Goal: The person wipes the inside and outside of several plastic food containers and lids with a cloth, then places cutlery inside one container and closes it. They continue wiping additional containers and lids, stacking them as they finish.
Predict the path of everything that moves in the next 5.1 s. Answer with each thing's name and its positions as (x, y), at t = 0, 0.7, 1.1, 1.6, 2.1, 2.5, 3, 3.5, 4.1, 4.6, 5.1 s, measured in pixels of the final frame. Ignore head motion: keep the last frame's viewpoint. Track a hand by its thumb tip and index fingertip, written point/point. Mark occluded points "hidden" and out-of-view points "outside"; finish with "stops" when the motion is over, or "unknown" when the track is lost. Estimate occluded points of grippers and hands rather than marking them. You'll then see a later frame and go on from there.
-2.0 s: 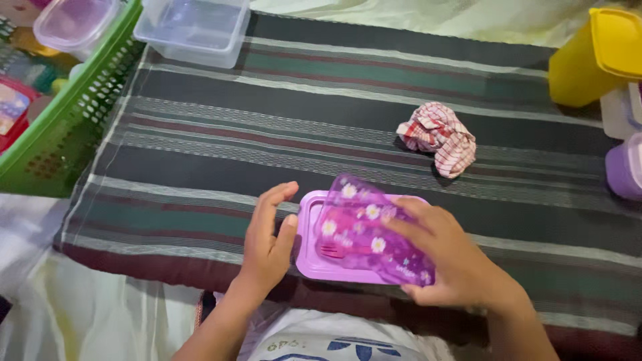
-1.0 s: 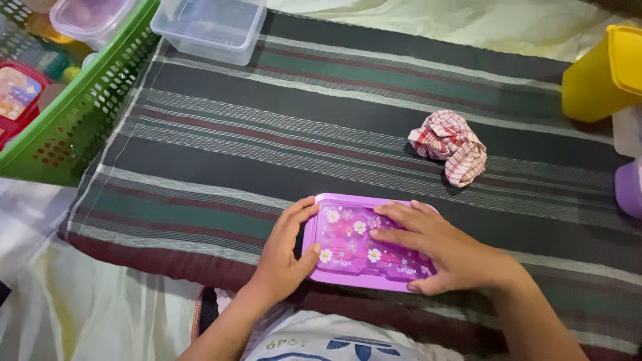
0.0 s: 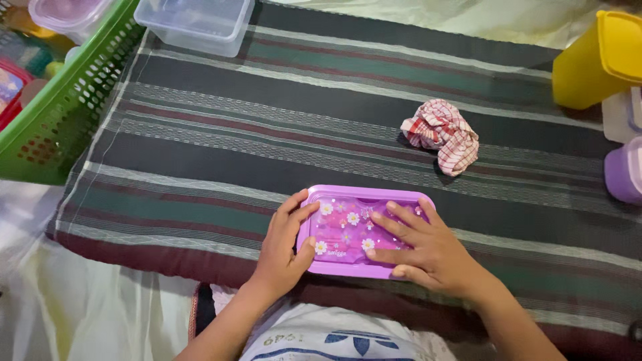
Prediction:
purple daisy-print cover: (365, 233) (368, 234) (370, 233) (367, 231) (367, 231) (367, 231) (360, 221) (170, 172) (83, 171) (74, 171) (74, 171)
purple lunch box: (364, 235) (367, 236) (369, 235) (366, 233) (366, 233) (366, 233) (361, 224) (174, 174) (89, 173) (80, 175) (80, 175)
red lid with cartoon stickers: (8, 92) (8, 92) (8, 92) (8, 92) (8, 92) (8, 92) (8, 92) (8, 92) (8, 92) outside outside
left hand: (310, 242)/(314, 206) (310, 240)/(315, 206) (309, 239)/(316, 206) (309, 237)/(316, 205) (305, 235)/(312, 204) (307, 241)/(318, 212) (321, 280)/(303, 207) (189, 231)/(109, 200) (110, 223)/(20, 212) outside outside
right hand: (390, 272)/(368, 252) (398, 263)/(387, 214) (424, 276)/(406, 225) (423, 273)/(398, 243) (409, 268)/(400, 226) (403, 269)/(398, 230) (405, 239)/(431, 202) (240, 156)/(233, 125) (157, 126)/(156, 108) (183, 101)/(180, 95) (185, 101)/(175, 105)

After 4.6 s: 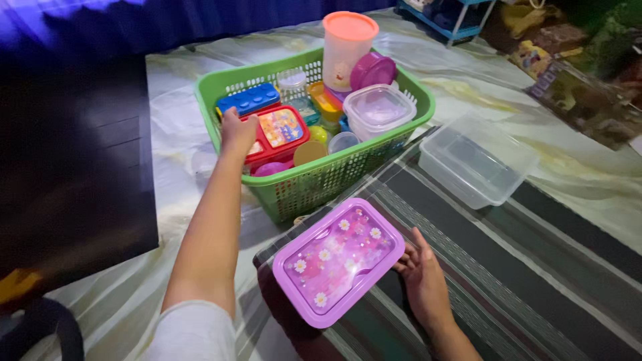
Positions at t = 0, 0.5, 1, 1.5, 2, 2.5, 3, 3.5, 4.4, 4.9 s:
red lid with cartoon stickers: (271, 133) (265, 133) (264, 120) (289, 86) (461, 274) outside outside outside outside outside
clear three-compartment container: (273, 144) (267, 143) (266, 134) (295, 98) (457, 299) outside outside outside outside outside
green plastic basket: (313, 130) (313, 130) (313, 130) (313, 130) (313, 130) (313, 130) (303, 132) (295, 145) (390, 209) (390, 209)
left hand: (256, 118)/(233, 106) (253, 147)/(246, 126) (256, 140)/(250, 119) (265, 104)/(263, 93) (424, 307)/(448, 292) (370, 256)/(361, 217) (279, 186)/(272, 185) (274, 213)/(269, 208) outside/(482, 351) outside
right hand: (427, 247)/(412, 229) (426, 246)/(403, 233) (421, 250)/(396, 241) (409, 262)/(403, 247) outside/(511, 356) outside outside outside outside outside

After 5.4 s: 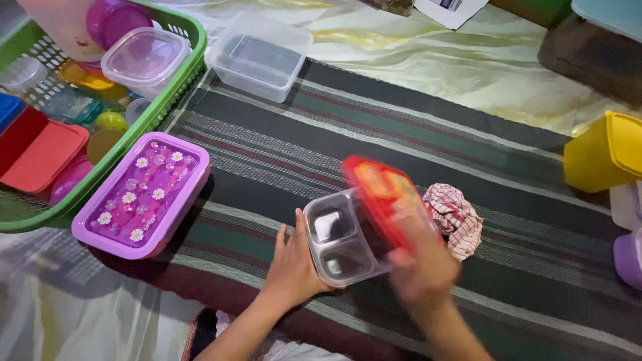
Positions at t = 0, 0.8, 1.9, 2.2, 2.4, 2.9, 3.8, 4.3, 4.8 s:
red and white checked cloth: (453, 218) (453, 218) (389, 263) (380, 234) (399, 226) (406, 277) (334, 241) (350, 274) (354, 282)
red lid with cartoon stickers: (391, 204) (468, 167) stops
clear three-compartment container: (361, 234) (370, 233) (379, 250) (380, 249) (382, 250) stops
left hand: (346, 287)/(295, 212) (346, 289)/(299, 210) (344, 300)/(309, 215) (341, 299)/(311, 215) (343, 297)/(311, 215) (346, 301)/(315, 216) (345, 300)/(314, 214) (339, 279)/(318, 216) (337, 284)/(315, 217)
right hand: (392, 241)/(401, 213) (489, 206)/(503, 199) (395, 271)/(379, 261) (383, 241)/(376, 224) (401, 233)/(402, 224) (401, 268)/(390, 254) (339, 242)/(332, 235) (337, 301)/(345, 282) (321, 301)/(340, 286)

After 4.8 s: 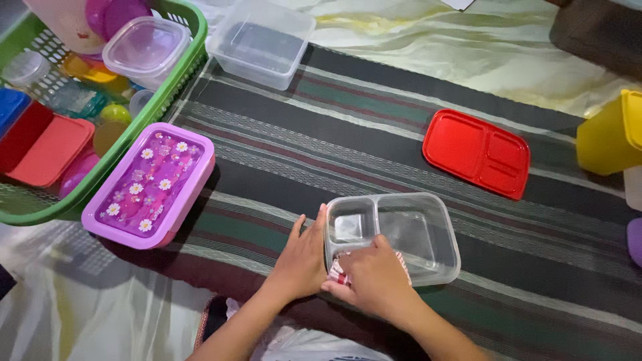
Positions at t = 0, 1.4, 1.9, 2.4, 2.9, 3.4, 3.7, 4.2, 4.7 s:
red and white checked cloth: (359, 270) (459, 191) (422, 200) (362, 205) (381, 171) (383, 181) (392, 185) (339, 240) (343, 251)
clear three-compartment container: (391, 241) (406, 238) (382, 229) (360, 233) (357, 230) (358, 231) (356, 231) (366, 223) (362, 218)
left hand: (343, 273)/(320, 206) (357, 245)/(380, 257) (347, 229)/(360, 237) (307, 209)/(325, 215) (305, 207)/(319, 210) (307, 208)/(322, 211) (306, 206)/(321, 209) (309, 208)/(331, 212) (305, 208)/(325, 213)
right hand: (327, 289)/(346, 275) (447, 212)/(455, 192) (417, 221)/(425, 207) (357, 229)/(356, 205) (375, 186)/(373, 166) (379, 198)/(376, 176) (386, 201)/(387, 181) (327, 258)/(321, 233) (326, 272)/(318, 250)

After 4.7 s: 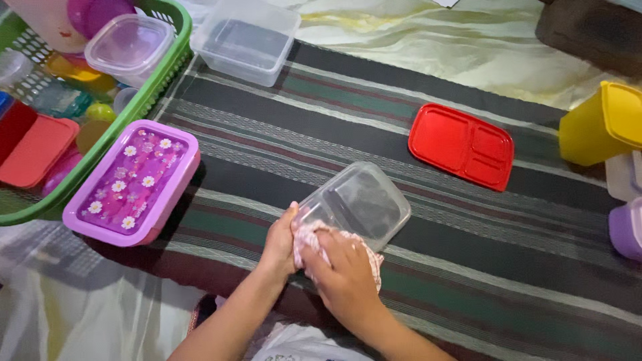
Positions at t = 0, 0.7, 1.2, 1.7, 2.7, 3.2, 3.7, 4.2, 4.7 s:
red and white checked cloth: (331, 248) (367, 269) (442, 225) (438, 199) (386, 197) (392, 241) (399, 227) (427, 215) (438, 243)
red lid with cartoon stickers: (461, 146) (461, 146) (461, 146) (460, 150) (430, 226) (429, 228) (431, 226) (432, 229) (428, 232)
clear three-compartment container: (351, 216) (352, 207) (364, 224) (311, 153) (294, 139) stops
left hand: (295, 207)/(315, 211) (291, 212)/(297, 217) (293, 218)/(303, 227) (318, 197)/(307, 190) (374, 261)/(364, 208) (375, 263)/(365, 212) (379, 266)/(372, 223) (381, 268)/(376, 244) (381, 278)/(372, 260)
right hand: (313, 268)/(305, 246) (360, 279)/(373, 266) (447, 219)/(448, 205) (449, 172)/(439, 164) (381, 207)/(386, 185) (385, 252)/(383, 231) (389, 236)/(390, 216) (410, 210)/(419, 199) (435, 244)/(437, 226)

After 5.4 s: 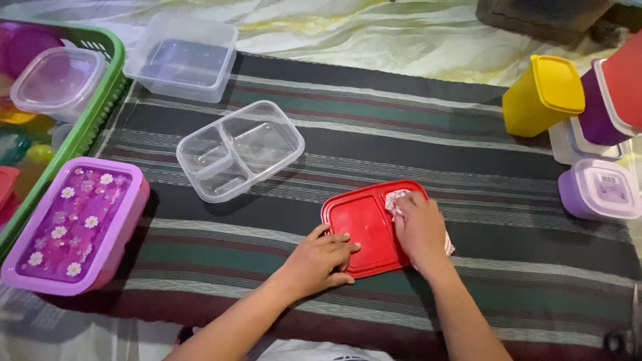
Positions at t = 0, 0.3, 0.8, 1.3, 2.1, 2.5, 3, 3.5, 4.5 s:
red and white checked cloth: (406, 209) (410, 235) (414, 247) (448, 257) (402, 210) (337, 256) (402, 209) (337, 261) (421, 200)
red lid with cartoon stickers: (379, 229) (381, 228) (382, 230) (373, 250) (372, 256) (375, 256) (372, 257) (375, 258) (350, 247)
left hand: (351, 283)/(353, 255) (351, 284)/(346, 263) (352, 284)/(340, 269) (302, 230)/(322, 229) (310, 241)/(334, 239) (310, 241)/(331, 239) (310, 241)/(333, 239) (312, 240)/(329, 238) (291, 237)/(305, 226)
right hand: (397, 215)/(396, 202) (403, 243)/(405, 227) (411, 250)/(413, 240) (450, 242)/(452, 227) (388, 219)/(388, 197) (327, 270)/(325, 246) (388, 216)/(392, 197) (326, 271)/(324, 247) (412, 209)/(416, 189)

